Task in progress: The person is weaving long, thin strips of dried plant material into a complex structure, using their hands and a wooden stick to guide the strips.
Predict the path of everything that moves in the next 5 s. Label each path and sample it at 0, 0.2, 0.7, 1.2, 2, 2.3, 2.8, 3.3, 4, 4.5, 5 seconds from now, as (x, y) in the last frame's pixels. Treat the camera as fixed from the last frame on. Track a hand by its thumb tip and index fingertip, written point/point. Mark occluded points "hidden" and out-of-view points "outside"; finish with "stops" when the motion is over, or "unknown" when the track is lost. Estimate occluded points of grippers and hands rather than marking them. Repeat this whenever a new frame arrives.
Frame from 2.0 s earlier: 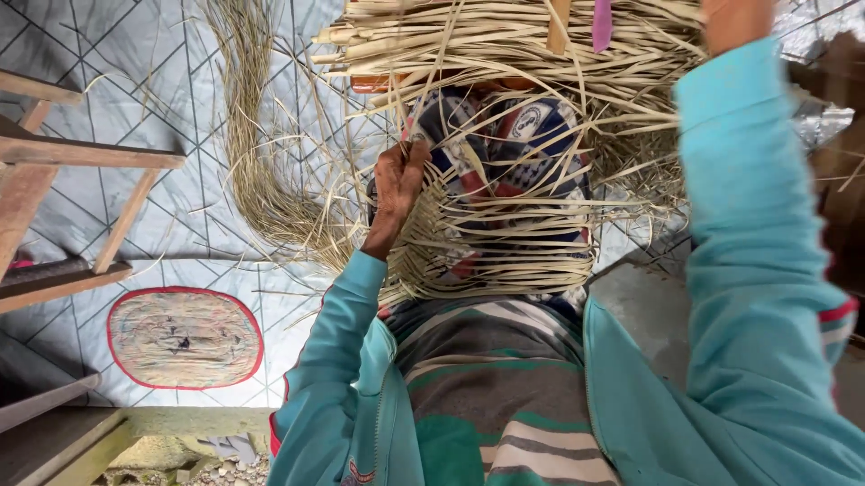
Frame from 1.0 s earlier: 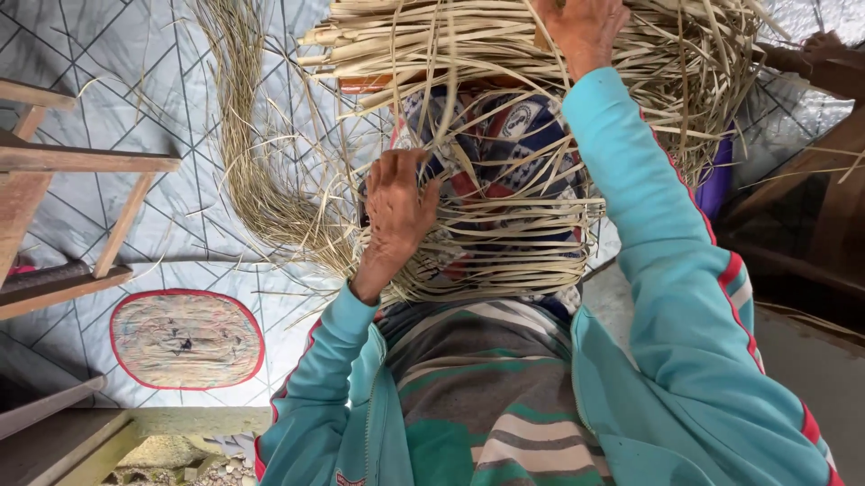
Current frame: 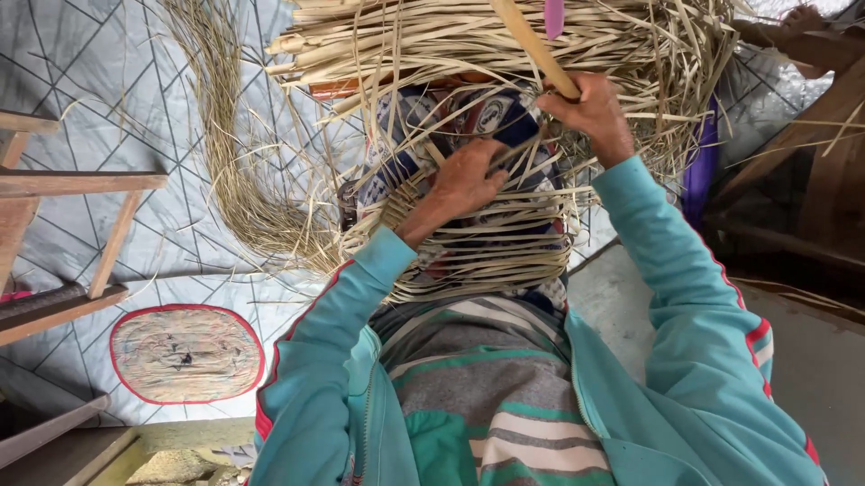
flat wooden stick: (532, 46) (550, 36) (727, 60) (725, 109) (565, 60) (548, 68) (818, 114) (684, 93) (553, 72) (641, 57) (557, 72)
long dried leaf strip: hidden hidden (593, 80) (575, 179) (470, 100) (478, 123) (694, 91) (599, 103) (501, 115) (517, 125) (469, 150)
left hand: (499, 174)/(500, 155) (503, 176)/(502, 154) (589, 194)/(596, 151) (574, 124)/(586, 83) (422, 31)/(453, 40) (476, 55)/(478, 15) (424, 112)/(430, 94) (456, 113)/(460, 101) (482, 135)/(491, 118) (477, 138)/(473, 140) (434, 181)/(421, 199)
right hand: (540, 103)/(547, 94) (543, 91)/(554, 96) (622, 147)/(629, 128) (584, 230)/(577, 220) (576, 127)/(575, 125) (549, 153)/(539, 127) (769, 144)/(769, 137) (788, 147)/(799, 137) (509, 103)/(509, 124) (586, 74)/(580, 74) (519, 83)/(518, 89)

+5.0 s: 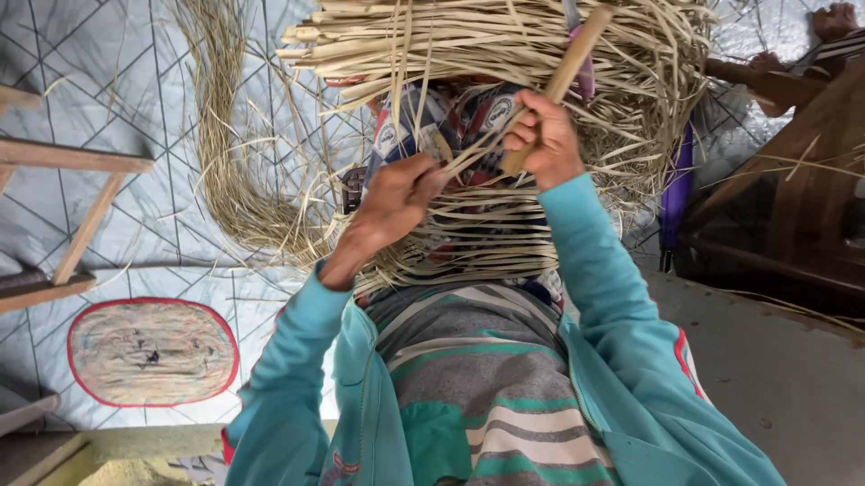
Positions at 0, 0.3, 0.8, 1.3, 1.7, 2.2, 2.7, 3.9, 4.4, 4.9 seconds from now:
flat wooden stick: (558, 86) (547, 82) (561, 62) (562, 69) (566, 46) (574, 52) (572, 56) hidden (351, 393) hidden
long dried leaf strip: (476, 151) (423, 163) (273, 205) (465, 38) (499, 28) (532, 92) (258, 174) (138, 157) (272, 14) (704, 45)
left hand: (442, 178)/(428, 194) (334, 228)/(338, 241) outside/(3, 409) (436, 99)/(444, 72) (521, 87)/(514, 78) (509, 116)/(506, 106) (20, 301)/(41, 302) (50, 191)/(87, 203) (290, 58)/(312, 60) (560, 85)/(613, 52)
right hand: (527, 92)/(525, 98) (511, 86)/(509, 89) (520, 77)/(518, 77) (525, 85)/(520, 84) (526, 83)/(524, 88) (531, 73)/(530, 76) (535, 62)/(534, 65) (365, 280)/(394, 293) (441, 328)/(433, 329) (717, 68)/(762, 53)

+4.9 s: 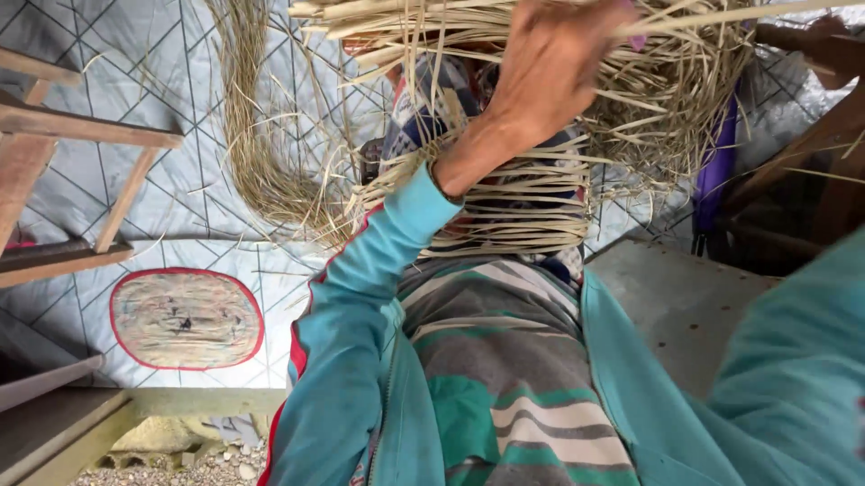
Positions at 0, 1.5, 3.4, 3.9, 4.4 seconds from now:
flat wooden stick: hidden (559, 26) (755, 20) (583, 3) (514, 23)
long dried leaf strip: (730, 15) (532, 99) hidden (535, 82) (443, 64)
left hand: (573, 62)/(630, 25) (526, 133)/(522, 143) unknown
right hand: (749, 43)/(801, 25) (534, 34)/(544, 72) (714, 24)/(724, 50) (534, 27)/(544, 70) (481, 51)/(502, 89)

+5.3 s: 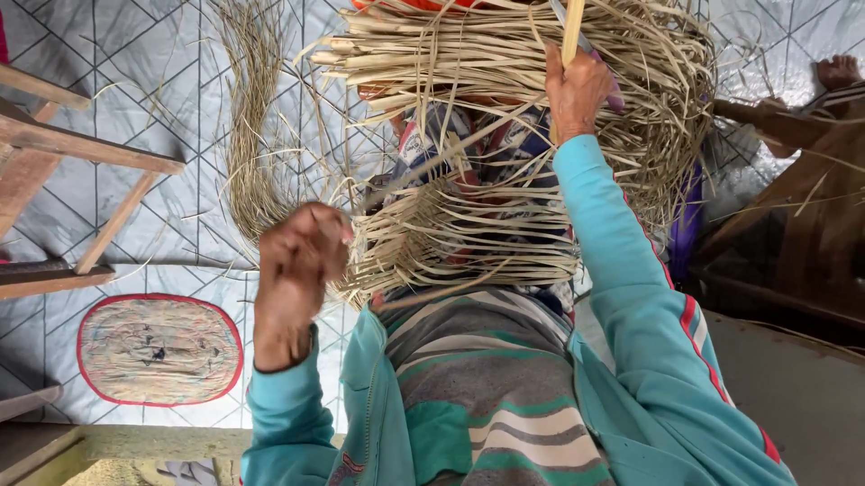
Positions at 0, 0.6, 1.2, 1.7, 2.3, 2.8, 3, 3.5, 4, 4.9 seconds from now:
flat wooden stick: (572, 34) (511, 67) (580, 54) (541, 55) (523, 61) (545, 61) (562, 58) (544, 67) (586, 60) (492, 87)
long dried leaf strip: (446, 153) (455, 100) (484, 157) (484, 132) (429, 126) (465, 163) (449, 162) (454, 157) (516, 146) (473, 147)
left hand: (326, 247)/(349, 234) (487, 152)/(499, 145) (424, 203)/(427, 212) (447, 160)/(455, 131) (478, 164)/(483, 174) (418, 205)/(426, 214) (373, 212)/(380, 227) (370, 151)/(353, 121) (492, 170)/(494, 173) (487, 170)/(495, 184)
right hand: (551, 45)/(562, 77) (484, 96)/(505, 124) (551, 71)/(560, 104) (527, 87)/(536, 112) (499, 72)/(515, 112) (525, 62)/(535, 97) (543, 61)/(551, 96) (523, 81)/(544, 112) (562, 66)/(589, 93) (486, 114)/(507, 152)

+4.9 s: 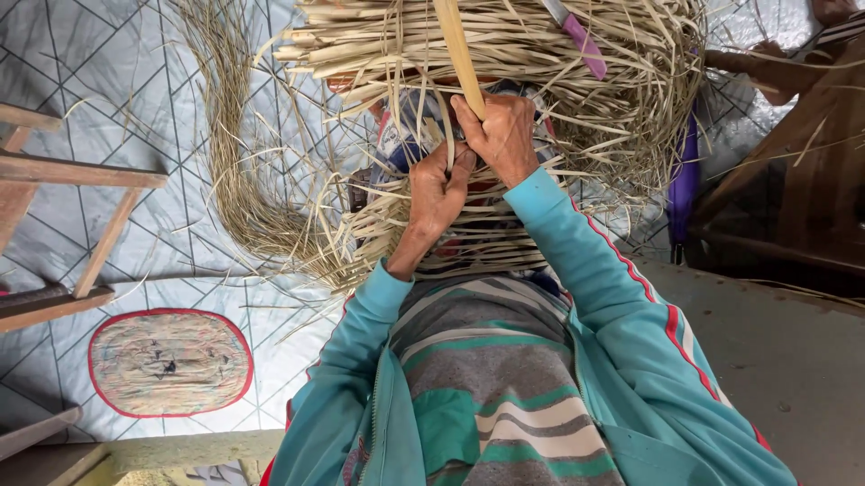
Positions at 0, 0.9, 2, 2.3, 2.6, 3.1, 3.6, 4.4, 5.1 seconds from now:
flat wooden stick: (461, 61) outside (420, 188) (400, 215) (350, 95) outside (571, 19) (584, 49) (640, 53)
long dried leaf strip: (446, 128) (467, 173) (391, 140) (330, 148) (412, 227) (350, 268) (329, 276) (152, 130) (476, 114)
left hand: (463, 152)/(473, 165) (412, 240)/(415, 246) (429, 168)/(436, 187) (366, 188)/(383, 163) (352, 186)/(361, 193) (252, 242)/(261, 232) (227, 250)/(235, 246) (251, 167)/(268, 188) (494, 145)/(501, 136)
right hand: (456, 91)/(484, 130) (553, 19)/(563, 49) (427, 163)/(416, 171) (373, 143)/(380, 158) (360, 123)/(395, 155) (441, 36)/(458, 76) (543, 15)/(548, 57) (552, 48)/(549, 56) (583, 94)/(557, 114)

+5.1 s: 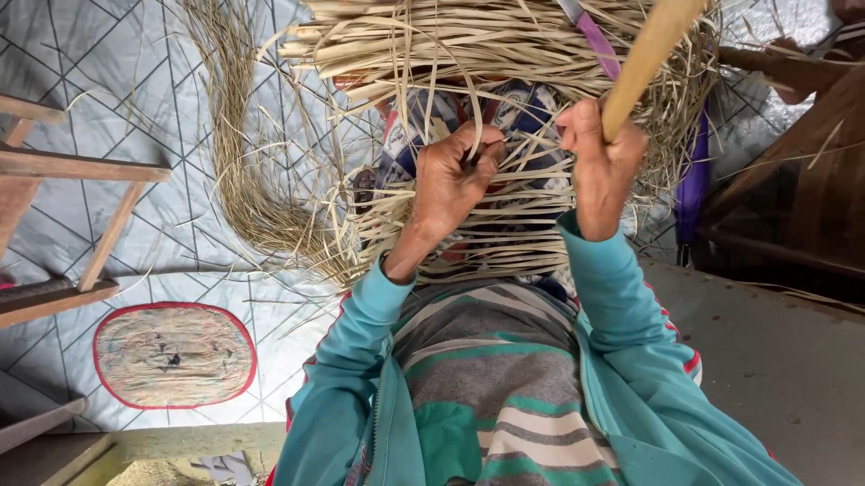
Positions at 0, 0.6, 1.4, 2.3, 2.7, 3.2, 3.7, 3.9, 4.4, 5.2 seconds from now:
flat wooden stick: (646, 61) (604, 100) (587, 94) (700, 109) (582, 125) (556, 99) (572, 71) (576, 68) (701, 25) (582, 45)
long dried leaf strip: (478, 119) (505, 136) (491, 126) (500, 135) (482, 101) (443, 130) (446, 100) (476, 149) (357, 209) (480, 95)
left hand: (496, 150)/(503, 141) (510, 156)/(518, 149) (510, 151)/(518, 158) (504, 170)/(498, 154) (506, 141)/(521, 115) (484, 142)/(496, 120) (463, 153)/(486, 193) (405, 180)/(431, 220) (240, 228)/(262, 273) (481, 114)/(504, 115)
right hand: (587, 101)/(560, 121) (549, 121)/(542, 140) (523, 145)/(519, 148) (668, 115)/(627, 118) (545, 150)/(494, 128) (537, 123)/(510, 120) (534, 53)/(529, 71) (578, 13)/(582, 13) outside/(688, 13) (548, 62)/(554, 70)

